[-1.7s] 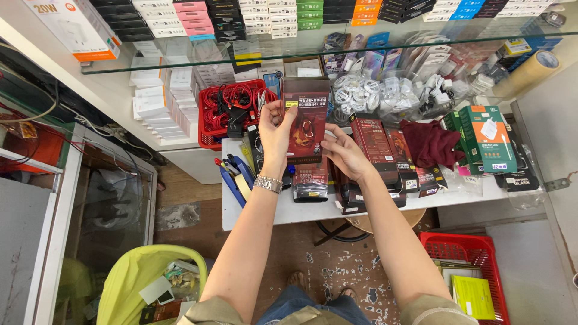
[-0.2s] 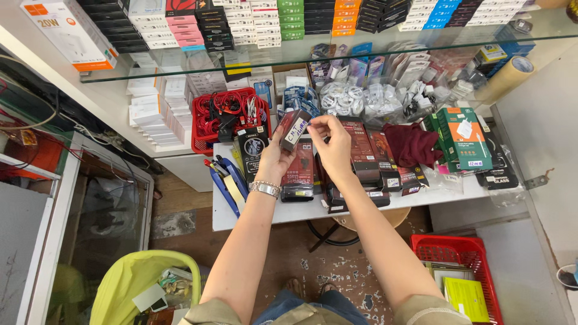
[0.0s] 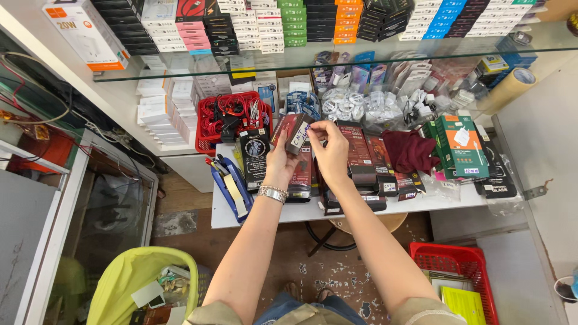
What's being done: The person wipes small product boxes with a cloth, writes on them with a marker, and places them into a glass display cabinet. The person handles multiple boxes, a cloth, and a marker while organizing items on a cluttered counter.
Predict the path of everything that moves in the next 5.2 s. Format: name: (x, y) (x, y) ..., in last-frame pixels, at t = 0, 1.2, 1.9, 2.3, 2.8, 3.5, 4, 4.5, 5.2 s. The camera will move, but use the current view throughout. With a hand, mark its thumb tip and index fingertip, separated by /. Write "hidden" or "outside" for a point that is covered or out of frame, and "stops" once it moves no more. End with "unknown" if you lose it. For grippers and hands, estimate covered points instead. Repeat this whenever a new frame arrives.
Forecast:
dark red lion-print box: (293, 134) (298, 150) (298, 153) (300, 149) (296, 160) (289, 157) stops
white handwritten sticker: (301, 135) (323, 158) (323, 165) (322, 167) (393, 171) (392, 173) (377, 141) (395, 143) (396, 137)
dark red box with printed text: (356, 149) (356, 149) (356, 149) (356, 149) (356, 149) (356, 152) (374, 127) (378, 137) (379, 129)
left hand: (283, 132)/(289, 133) (296, 149)/(289, 153) (300, 152)/(289, 155) (301, 150)/(288, 151) (302, 168)/(277, 154) (343, 160)/(333, 160) (360, 160)/(351, 148) (349, 155)/(338, 137) (346, 151)/(334, 129)
right hand: (308, 131)/(313, 127) (332, 153)/(337, 153) (322, 162)/(333, 154) (336, 164)/(337, 162) (400, 173)/(401, 172) (396, 168)/(392, 167) (376, 138)/(364, 135) (392, 136)/(388, 138) (395, 131)/(391, 133)

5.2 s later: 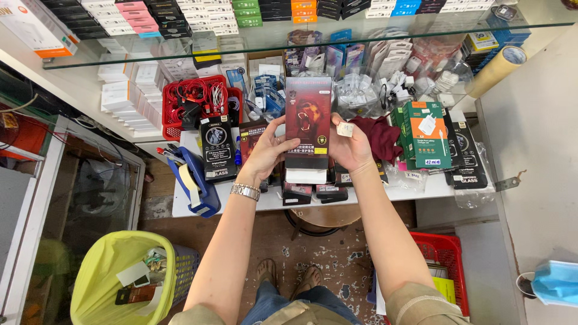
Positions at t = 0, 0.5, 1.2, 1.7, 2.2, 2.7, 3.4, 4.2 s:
white handwritten sticker: (345, 129) (326, 120) (302, 147) (299, 151) (299, 152) (294, 152) (288, 148) (288, 152)
dark red box with printed text: (308, 124) (286, 130) (273, 118) (274, 132) (272, 137) (272, 142) (274, 142) (280, 143)
left hand: (297, 143)/(289, 118) (278, 123)/(289, 122) (272, 115)/(287, 113) (270, 121)/(286, 119) (267, 124)/(285, 122) (267, 128)/(286, 126) stops
right hand: (345, 123)/(340, 124) (330, 117)/(326, 120) (307, 143)/(313, 140) (299, 150)/(309, 148) (295, 153)/(313, 142) (308, 141)/(312, 136) (292, 144)/(307, 138) (320, 132)/(312, 134)

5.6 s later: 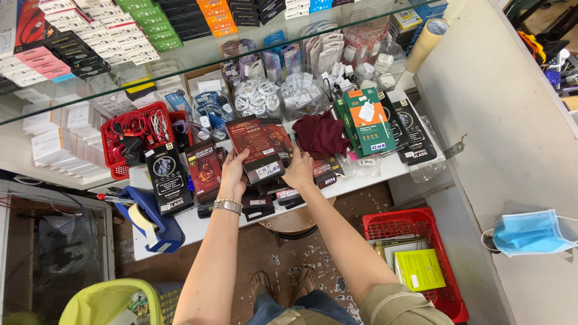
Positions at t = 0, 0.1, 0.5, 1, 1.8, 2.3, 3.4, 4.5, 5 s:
white handwritten sticker: (268, 170) (265, 168) (266, 181) (275, 186) stops
dark red box with printed text: (255, 150) (252, 149) (257, 155) (260, 155) (261, 157) (279, 155) stops
brown box with purple-marked label: (326, 170) (326, 170) (326, 170) (322, 164) (325, 167) (320, 175) (336, 169) (320, 133) (311, 135)
left hand: (246, 150)/(242, 142) (245, 152)/(239, 144) (252, 161)/(240, 154) (248, 158)/(238, 149) (250, 156)/(245, 151) (311, 167)/(315, 161) (312, 153)/(297, 146) (305, 121)/(318, 126) (299, 121)/(305, 127)
right hand: (274, 167)/(292, 145) (276, 166)/(284, 148) (322, 167)/(340, 155) (329, 148)/(331, 154) (326, 148)/(335, 152) (331, 157)/(338, 156) (341, 168)/(359, 150) (392, 98)/(383, 98) (351, 109)/(355, 105)

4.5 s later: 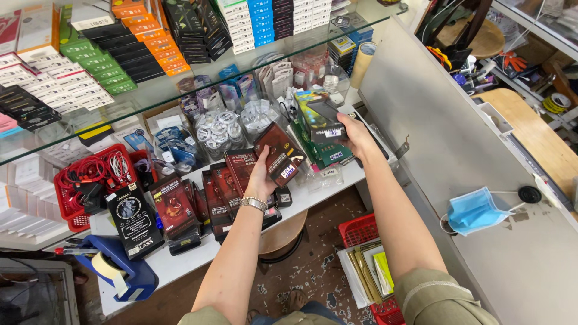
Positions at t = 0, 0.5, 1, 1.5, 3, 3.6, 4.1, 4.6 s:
white handwritten sticker: (232, 207) (232, 207) (232, 207) (234, 211) hidden hidden (271, 202) (271, 202)
dark red box with printed text: (242, 170) (242, 170) (242, 170) (216, 187) (239, 184) (215, 202) stops
dark red box with white label: (255, 171) (255, 171) (255, 171) (255, 171) (255, 171) (227, 183) (228, 176) (224, 176)
brown box with purple-marked label: (279, 154) (272, 158) (226, 167) (228, 183) (216, 201) (199, 197) (197, 187) (202, 203)
yellow and blue screen protector box: (321, 117) (327, 123) (329, 132) stops
left hand: (267, 146)/(280, 149) (262, 147)/(268, 151) (215, 162)/(223, 162) (215, 175)/(228, 176) (202, 200)/(214, 195) (185, 193)/(198, 192) (181, 187)/(191, 188) (187, 194)/(194, 193)
right hand: (341, 115)/(335, 117) (307, 130)/(312, 125) (271, 173)/(274, 175) (261, 181)/(271, 180) (250, 189)/(257, 193) (245, 179)/(247, 178) (249, 162)/(246, 165) (252, 161)/(250, 161)

